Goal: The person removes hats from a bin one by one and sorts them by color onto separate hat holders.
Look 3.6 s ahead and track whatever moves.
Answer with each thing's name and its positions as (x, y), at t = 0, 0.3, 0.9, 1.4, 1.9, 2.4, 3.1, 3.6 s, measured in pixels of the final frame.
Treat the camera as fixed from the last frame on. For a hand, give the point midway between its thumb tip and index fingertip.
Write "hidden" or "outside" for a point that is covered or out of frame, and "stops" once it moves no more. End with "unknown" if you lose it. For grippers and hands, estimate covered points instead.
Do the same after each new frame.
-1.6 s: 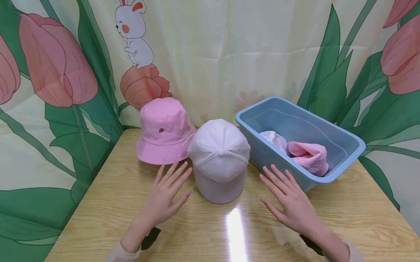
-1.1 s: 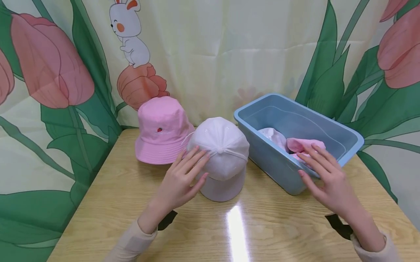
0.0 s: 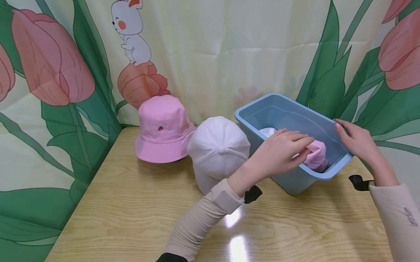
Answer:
pink bucket hat: (316, 156) (316, 156) (321, 159) (320, 160) (318, 157) (314, 143) (290, 112) (230, 77)
left hand: (314, 148) (313, 143) (321, 153) (324, 150) (321, 141) (322, 112) (296, 65) (234, 31)

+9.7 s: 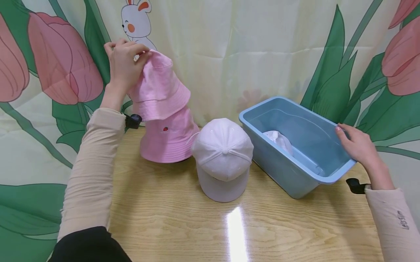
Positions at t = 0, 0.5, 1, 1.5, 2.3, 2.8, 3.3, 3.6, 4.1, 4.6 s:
pink bucket hat: (159, 87) (163, 98) (162, 100) (157, 99) (154, 99) (154, 100) (155, 100) (157, 99) (161, 107) (166, 121)
left hand: (152, 50) (166, 65) (163, 76) (147, 77) (123, 93) (126, 104) (128, 110) (130, 107) (131, 117) (140, 132)
right hand: (341, 125) (342, 126) (342, 126) (340, 128) (265, 134) (176, 131) (172, 122) (179, 119) (184, 123) (187, 138)

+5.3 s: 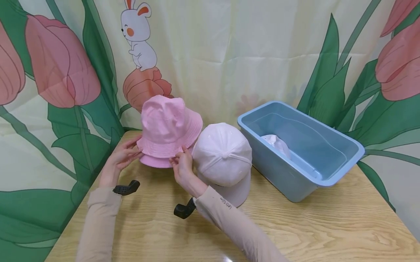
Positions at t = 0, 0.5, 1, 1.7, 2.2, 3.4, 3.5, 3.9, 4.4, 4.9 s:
left hand: (144, 142) (139, 140) (141, 144) (137, 123) (145, 113) (147, 108) (150, 108) (193, 113) (256, 117) (294, 105)
right hand: (180, 151) (179, 149) (180, 149) (198, 101) (197, 104) (202, 110) (208, 111) (277, 128) (332, 139) (334, 133)

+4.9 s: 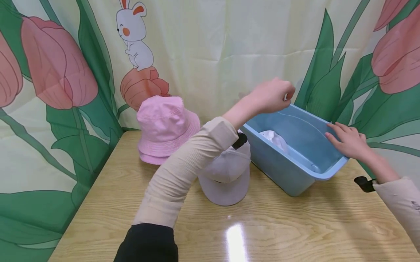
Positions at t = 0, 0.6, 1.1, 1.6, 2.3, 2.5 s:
white baseball cap with black logo: (274, 140) (274, 140) (284, 143) (285, 140) (272, 112) (263, 101)
left hand: (289, 102) (287, 134) (282, 132) (286, 121) (282, 76) (271, 60)

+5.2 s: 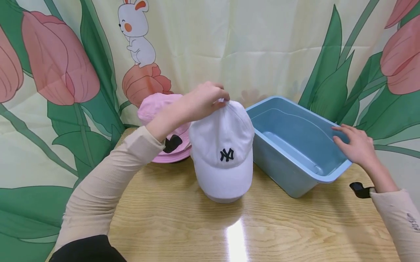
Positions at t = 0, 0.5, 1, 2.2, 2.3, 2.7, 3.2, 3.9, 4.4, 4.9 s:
white baseball cap with black logo: (222, 146) (222, 154) (221, 157) (223, 157) (224, 158) (223, 154) stops
left hand: (229, 104) (222, 124) (200, 132) (192, 149) (191, 149) (191, 143) (192, 139) (194, 140) (195, 137) (196, 133)
right hand: (338, 133) (341, 130) (277, 172) (256, 144) (256, 141) (253, 135) (251, 134) (246, 136) (248, 134) (248, 133)

